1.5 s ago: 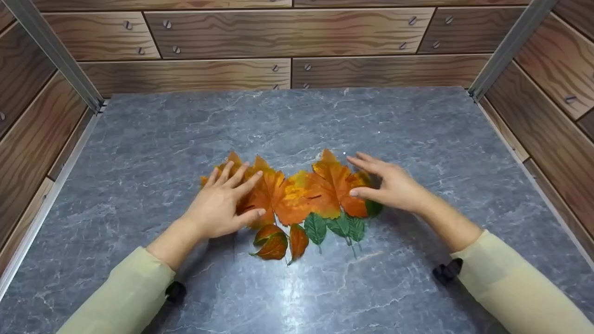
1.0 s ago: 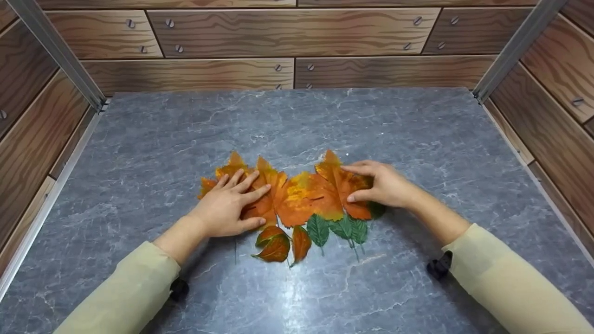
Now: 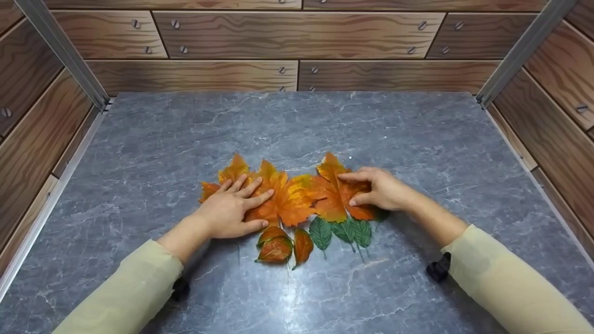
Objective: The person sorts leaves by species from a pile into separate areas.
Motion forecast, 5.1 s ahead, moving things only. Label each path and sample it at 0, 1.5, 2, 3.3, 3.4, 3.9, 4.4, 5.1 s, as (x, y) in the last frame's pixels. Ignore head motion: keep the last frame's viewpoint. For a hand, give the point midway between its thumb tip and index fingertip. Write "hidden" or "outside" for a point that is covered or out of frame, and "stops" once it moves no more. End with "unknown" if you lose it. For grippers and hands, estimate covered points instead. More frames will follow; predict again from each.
orange maple leaf: (341, 192) (382, 114) (387, 126) (366, 121) (366, 121) (374, 127) (380, 127) (384, 127)
right hand: (351, 193) (399, 107) (402, 119) (374, 131) (376, 132) (392, 136) (398, 135) (388, 153)

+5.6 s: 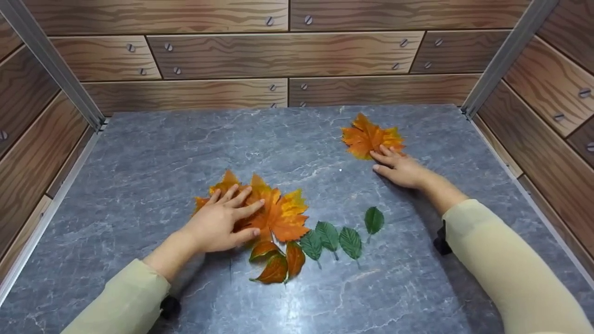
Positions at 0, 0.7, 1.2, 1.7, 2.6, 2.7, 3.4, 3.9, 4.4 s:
orange maple leaf: (275, 212) (275, 212) (275, 212) (273, 212) (273, 214) (273, 214) (268, 211) (264, 205) (265, 188)
left hand: (272, 217) (248, 204) (257, 210) (259, 212) (263, 218) (264, 219) (264, 206) (268, 197) (271, 174)

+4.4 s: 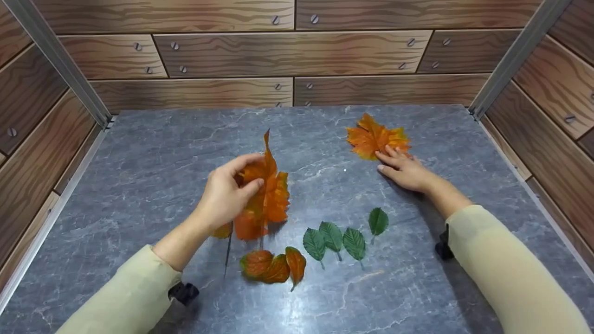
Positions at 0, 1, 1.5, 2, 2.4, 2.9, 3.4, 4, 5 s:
orange maple leaf: (269, 187) (288, 128) (305, 107) (323, 109) (324, 121) (317, 136) (319, 141) stops
left hand: (275, 174) (295, 126) (309, 118) (321, 118) (324, 128) (316, 142) (314, 148) (313, 148) (285, 129)

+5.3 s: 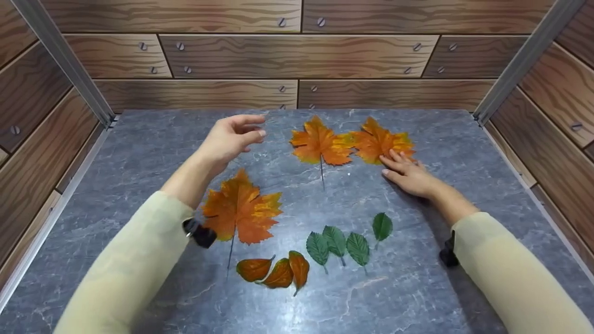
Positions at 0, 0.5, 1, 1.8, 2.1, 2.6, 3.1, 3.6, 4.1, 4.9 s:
orange maple leaf: (240, 209) (240, 209) (240, 209) (240, 209) (240, 209) (242, 210) (242, 208) (238, 204) (238, 203) (235, 193)
left hand: (275, 132) (240, 158) (225, 191) (232, 203) (234, 206) (235, 209) (236, 209) (237, 211) (237, 214) (233, 197)

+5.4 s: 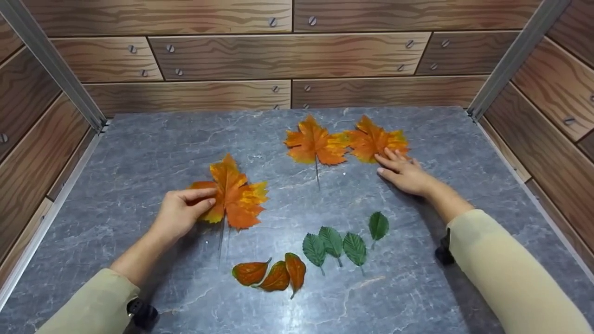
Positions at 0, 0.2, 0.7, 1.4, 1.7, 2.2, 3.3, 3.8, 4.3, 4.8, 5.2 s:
orange maple leaf: (229, 195) (226, 186) (221, 155) (236, 128) (238, 126) (248, 132) (252, 143) stops
left hand: (227, 198) (225, 196) (221, 170) (232, 140) (237, 140) (245, 143) (251, 151) (251, 151) (246, 156) (237, 151) (247, 167)

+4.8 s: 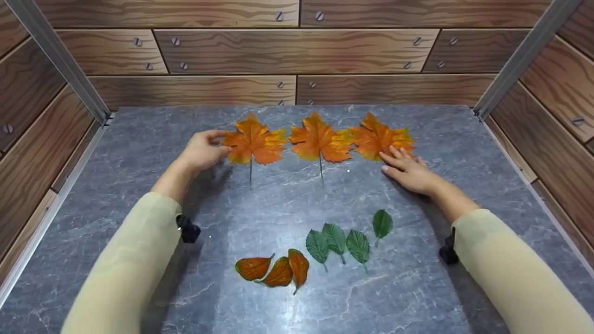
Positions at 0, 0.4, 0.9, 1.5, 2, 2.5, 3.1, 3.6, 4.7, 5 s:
small red-brown oval leaf: (252, 267) (252, 267) (252, 267) (256, 268) (232, 233) (200, 207) stops
left hand: (241, 146) (252, 162) (264, 219) (268, 266) (249, 230) (214, 205) (212, 201) (210, 201) (216, 225) (217, 225)

